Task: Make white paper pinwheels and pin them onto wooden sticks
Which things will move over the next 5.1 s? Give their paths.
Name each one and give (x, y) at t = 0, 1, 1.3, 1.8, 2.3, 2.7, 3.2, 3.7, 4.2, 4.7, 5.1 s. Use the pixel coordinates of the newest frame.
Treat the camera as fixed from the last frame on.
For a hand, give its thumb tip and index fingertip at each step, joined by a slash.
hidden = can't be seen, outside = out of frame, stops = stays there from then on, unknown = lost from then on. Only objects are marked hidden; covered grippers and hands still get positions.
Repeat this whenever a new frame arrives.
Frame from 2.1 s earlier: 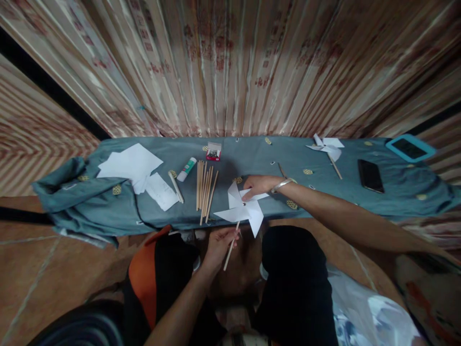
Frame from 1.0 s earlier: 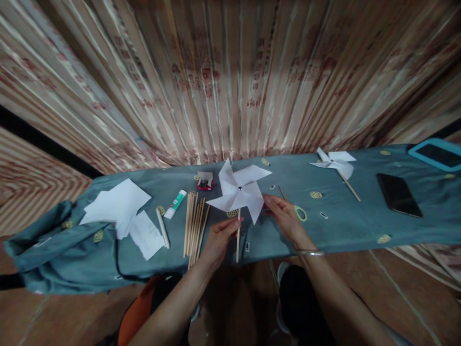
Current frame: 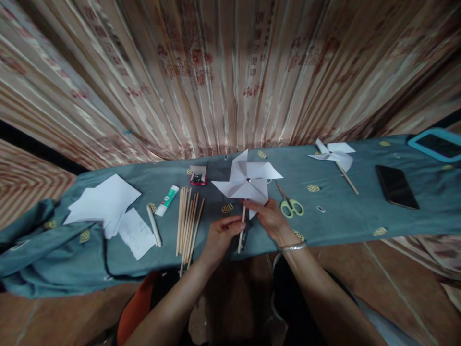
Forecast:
white paper pinwheel on a wooden stick: (247, 186) (241, 182) (243, 182) (239, 180) (243, 183) (240, 180) (241, 180) stops
left hand: (248, 224)/(245, 219) (244, 220)/(239, 214) (244, 220)/(242, 213) (241, 219)/(238, 213) (243, 221)/(239, 215) (241, 219)/(237, 213) (243, 218)/(239, 211) (246, 221)/(243, 214) (243, 221)/(240, 215) stops
right hand: (242, 202)/(244, 198) (251, 200)/(257, 206) (245, 203)/(251, 210) (277, 186)/(277, 198) (271, 188)/(272, 191) (262, 197)/(265, 200) (252, 202)/(258, 208) (242, 207)/(242, 207) (279, 186)/(277, 189) (272, 190)/(272, 192) (265, 197)/(268, 198)

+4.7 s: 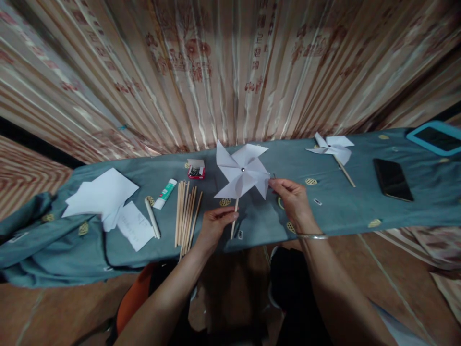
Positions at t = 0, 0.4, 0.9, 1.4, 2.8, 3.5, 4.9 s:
right hand: (268, 182)/(269, 184) (262, 189)/(265, 191) (255, 193)/(258, 194) (246, 198)/(249, 200) (261, 189)/(263, 193) (246, 196)/(251, 203) (275, 178)/(276, 180)

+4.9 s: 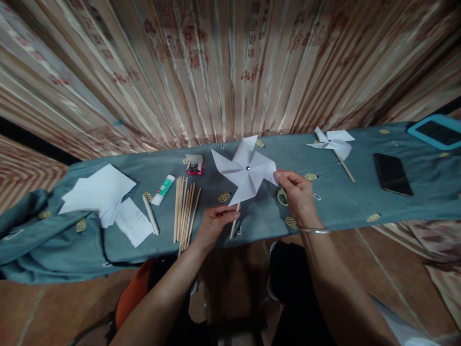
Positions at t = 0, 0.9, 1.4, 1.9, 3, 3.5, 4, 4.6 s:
white paper pinwheel on a wooden stick: (246, 175) (238, 170) (239, 170) (241, 170) (326, 139) (326, 144) stops
left hand: (242, 214)/(239, 208) (239, 209)/(235, 203) (240, 209)/(236, 203) (243, 209)/(238, 203) (254, 213)/(249, 205) (250, 214)/(246, 208) (252, 218)/(249, 211) (239, 226)/(241, 232)
right hand: (274, 174)/(275, 176) (255, 188)/(259, 192) (244, 193)/(249, 200) (238, 198)/(241, 201) (330, 161)/(331, 163) (332, 161)/(336, 160) (330, 161)/(335, 163) (260, 182)/(257, 180)

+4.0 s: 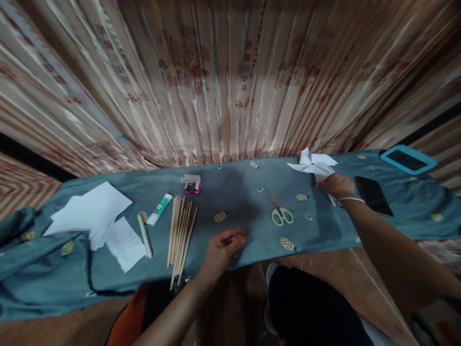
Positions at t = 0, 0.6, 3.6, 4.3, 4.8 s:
square white paper sheet: (103, 204) (103, 204) (116, 206) (224, 207) (234, 229)
left hand: (249, 240)/(245, 232) (236, 248)/(238, 255) (245, 304)/(250, 289) (227, 271)/(237, 258) (218, 248)/(225, 242)
right hand: (319, 183)/(324, 184) (256, 203)/(253, 200) (121, 211)/(133, 210) (237, 229)/(231, 222) (246, 250)/(242, 246)

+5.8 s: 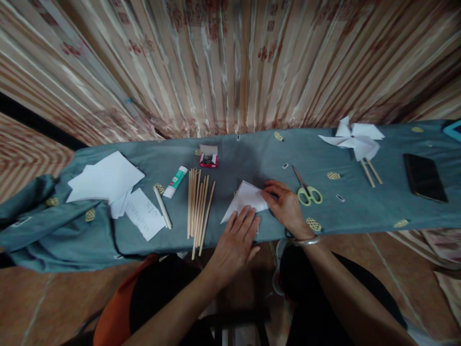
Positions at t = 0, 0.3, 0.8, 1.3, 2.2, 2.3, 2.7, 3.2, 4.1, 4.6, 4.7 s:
square white paper sheet: (246, 200) (246, 199) (246, 199) (249, 199) (251, 200) (251, 201) (251, 202) (250, 202) (257, 198) (261, 210) (267, 206)
right hand: (264, 191)/(261, 194) (264, 190)/(260, 193) (263, 189)/(260, 192) (259, 207)/(267, 187) (282, 203)/(284, 187) (285, 202)/(285, 188) (291, 199)/(282, 188) (283, 189)/(272, 190) (277, 212)/(277, 208) (275, 208)/(271, 203) (280, 202)/(275, 200)

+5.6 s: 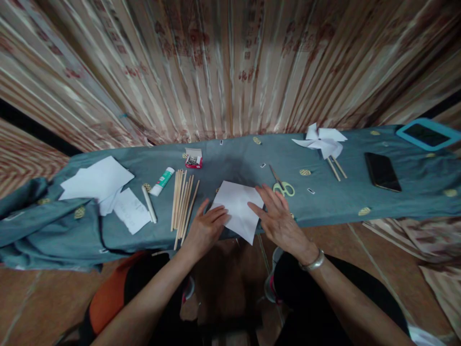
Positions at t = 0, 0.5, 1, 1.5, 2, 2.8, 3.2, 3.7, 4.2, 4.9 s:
square white paper sheet: (238, 209) (231, 205) (229, 204) (231, 203) (232, 202) (232, 203) (232, 202) (233, 203) (233, 203) (231, 207)
left hand: (223, 221)/(232, 218) (218, 222)/(223, 216) (238, 239)/(244, 219) (238, 241)/(238, 214) (237, 239)/(237, 212) (235, 238)/(237, 211) (236, 239)/(236, 212) (236, 239)/(236, 212) (234, 237)/(236, 211) (209, 249)/(213, 223)
right hand: (265, 216)/(246, 206) (249, 208)/(248, 211) (246, 205)/(245, 204) (246, 201)/(246, 197) (246, 199)/(245, 195) (245, 197)/(244, 194) (242, 200)/(244, 191) (244, 209)/(251, 189) (256, 212)/(244, 204) (248, 220)/(238, 215)

